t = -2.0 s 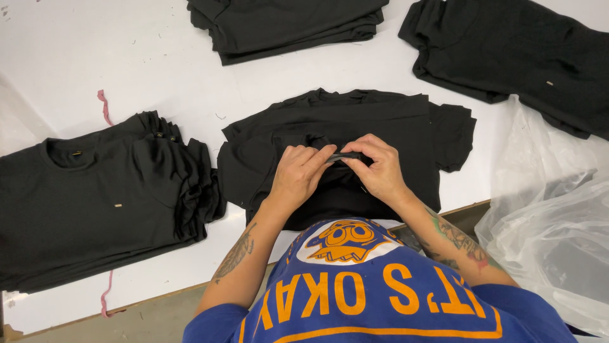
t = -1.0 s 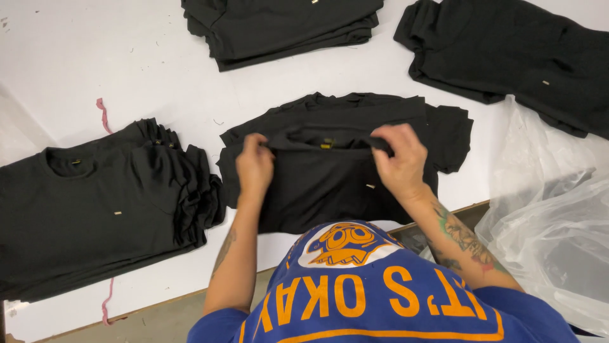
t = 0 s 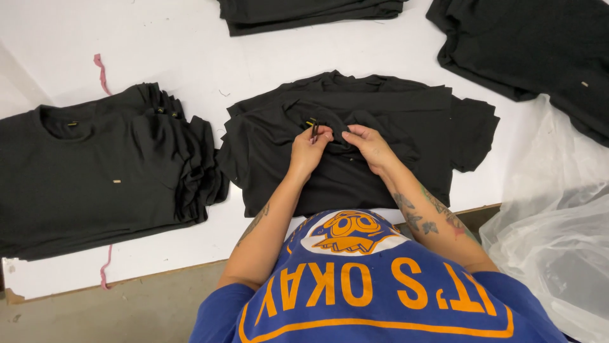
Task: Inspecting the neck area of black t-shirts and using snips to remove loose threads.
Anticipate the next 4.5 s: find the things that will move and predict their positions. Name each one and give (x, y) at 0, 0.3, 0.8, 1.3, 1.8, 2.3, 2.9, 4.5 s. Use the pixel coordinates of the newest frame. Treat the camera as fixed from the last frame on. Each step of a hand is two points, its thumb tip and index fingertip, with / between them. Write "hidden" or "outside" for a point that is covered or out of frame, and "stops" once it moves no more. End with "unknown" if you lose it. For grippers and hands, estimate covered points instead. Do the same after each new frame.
small metal thread snips: (314, 132) (314, 139) (321, 141) (308, 141) (315, 141) (302, 134) (325, 140) hidden
left hand: (329, 134)/(330, 130) (327, 139)/(327, 135) (325, 140)/(325, 134) (323, 141)/(324, 138) (320, 140)/(321, 135) (311, 136)/(313, 132) (322, 141)/(323, 135) (244, 175)/(243, 161)
right hand: (344, 133)/(340, 129) (342, 133)/(339, 132) (333, 132)/(335, 133) (334, 129)/(335, 130) (326, 131)/(329, 132) (333, 128)/(333, 129) (328, 129)/(330, 131) (462, 204)/(462, 200)

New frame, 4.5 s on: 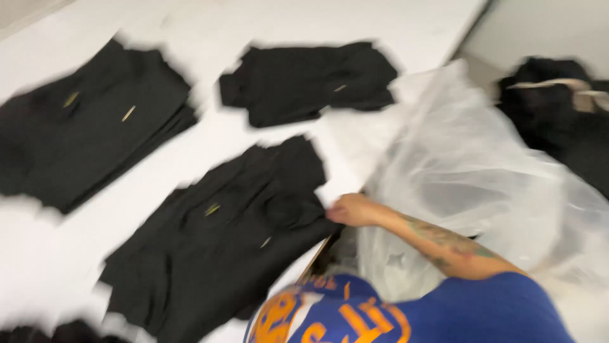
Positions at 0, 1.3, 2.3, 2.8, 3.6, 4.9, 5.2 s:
black t-shirt: (228, 252) (239, 249) (233, 253) (239, 246) (241, 245) (235, 251) (234, 252)
small metal thread snips: hidden (205, 220) hidden hidden (221, 225) stops
left hand: (151, 336)/(142, 323) (202, 224)/(204, 209) (225, 218)/(221, 211) (222, 216)/(223, 208) (219, 218)/(219, 216) (222, 237)/(213, 229) (223, 236)/(215, 228)
right hand: (330, 214)/(330, 210) (246, 193)/(244, 196) (233, 204)/(231, 194) (228, 212)/(225, 207) (230, 220)/(226, 214) stops

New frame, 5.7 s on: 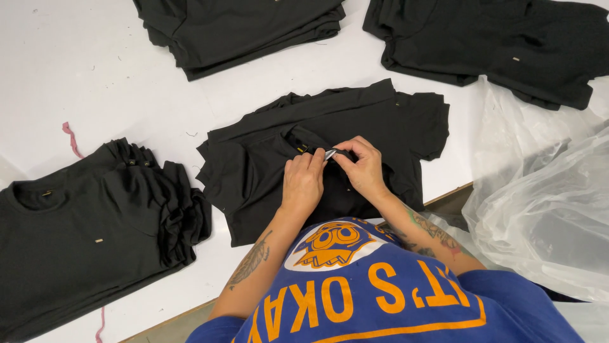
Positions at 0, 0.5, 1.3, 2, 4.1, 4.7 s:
black t-shirt: (331, 183) (330, 183) (328, 182) (328, 184) (321, 165) (318, 178)
small metal thread snips: (328, 154) (328, 155) (326, 155) (311, 153) (277, 150) (294, 159)
left hand: (325, 161)/(323, 151) (325, 162)/(321, 150) (325, 162)/(322, 151) (323, 158)/(316, 143) (284, 153)/(281, 142) (308, 155)/(309, 152)
right hand: (335, 154)/(334, 148) (335, 154)/(334, 149) (331, 156)/(332, 148) (330, 154)/(332, 146) (321, 138)/(320, 134) (329, 142)/(324, 141)

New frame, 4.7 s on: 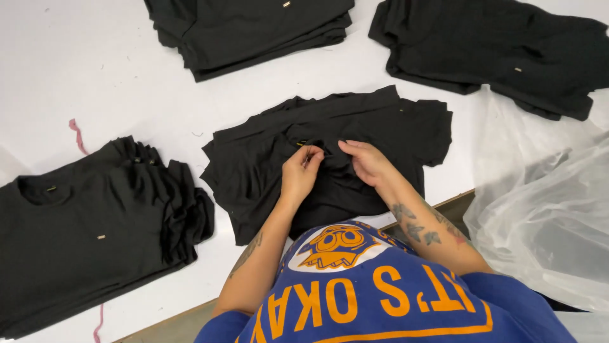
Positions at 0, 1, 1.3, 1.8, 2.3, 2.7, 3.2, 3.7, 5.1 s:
black t-shirt: (328, 179) (330, 185) (330, 185) (329, 186) (330, 186) (332, 187) (332, 187) (333, 188) (317, 173)
small metal thread snips: (306, 159) (312, 163) (309, 161) (308, 165) (308, 164) (309, 164) (319, 163) (317, 156) hidden
left hand: (321, 155)/(322, 152) (324, 159)/(324, 156) (322, 160)/(324, 160) (321, 157)/(322, 154) (319, 156)/(319, 152) (319, 155)/(319, 150) (321, 159)/(319, 156) (320, 163)/(314, 152) (255, 235)/(245, 234)
right hand: (340, 144)/(335, 143) (331, 149)/(335, 152) (336, 147)/(336, 150) (336, 149)/(334, 150) (334, 149)/(332, 151) (333, 151)/(333, 152) (329, 153)/(329, 153) (334, 150)/(329, 150) (388, 204)/(403, 193)

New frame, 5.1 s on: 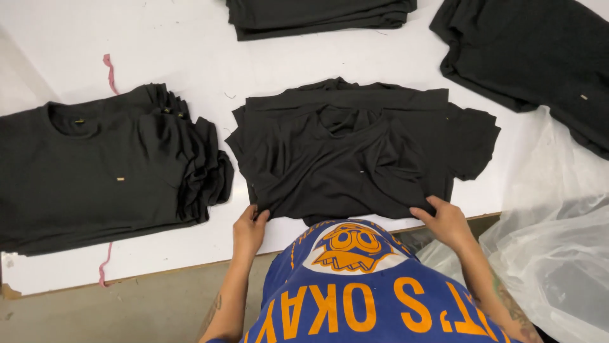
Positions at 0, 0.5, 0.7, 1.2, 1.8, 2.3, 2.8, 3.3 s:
black t-shirt: (343, 162) (276, 136) (177, 49) (41, 183) (69, 171) (64, 169) (61, 174) (65, 174)
small metal thread snips: hidden hidden hidden outside (80, 124) (98, 135) (115, 147) (116, 152)
left hand: (268, 211)/(258, 208) (18, 82)/outside outside outside (87, 123)/(80, 111) (79, 120)/(82, 112) (107, 145)/(102, 137) (108, 147)/(103, 137)

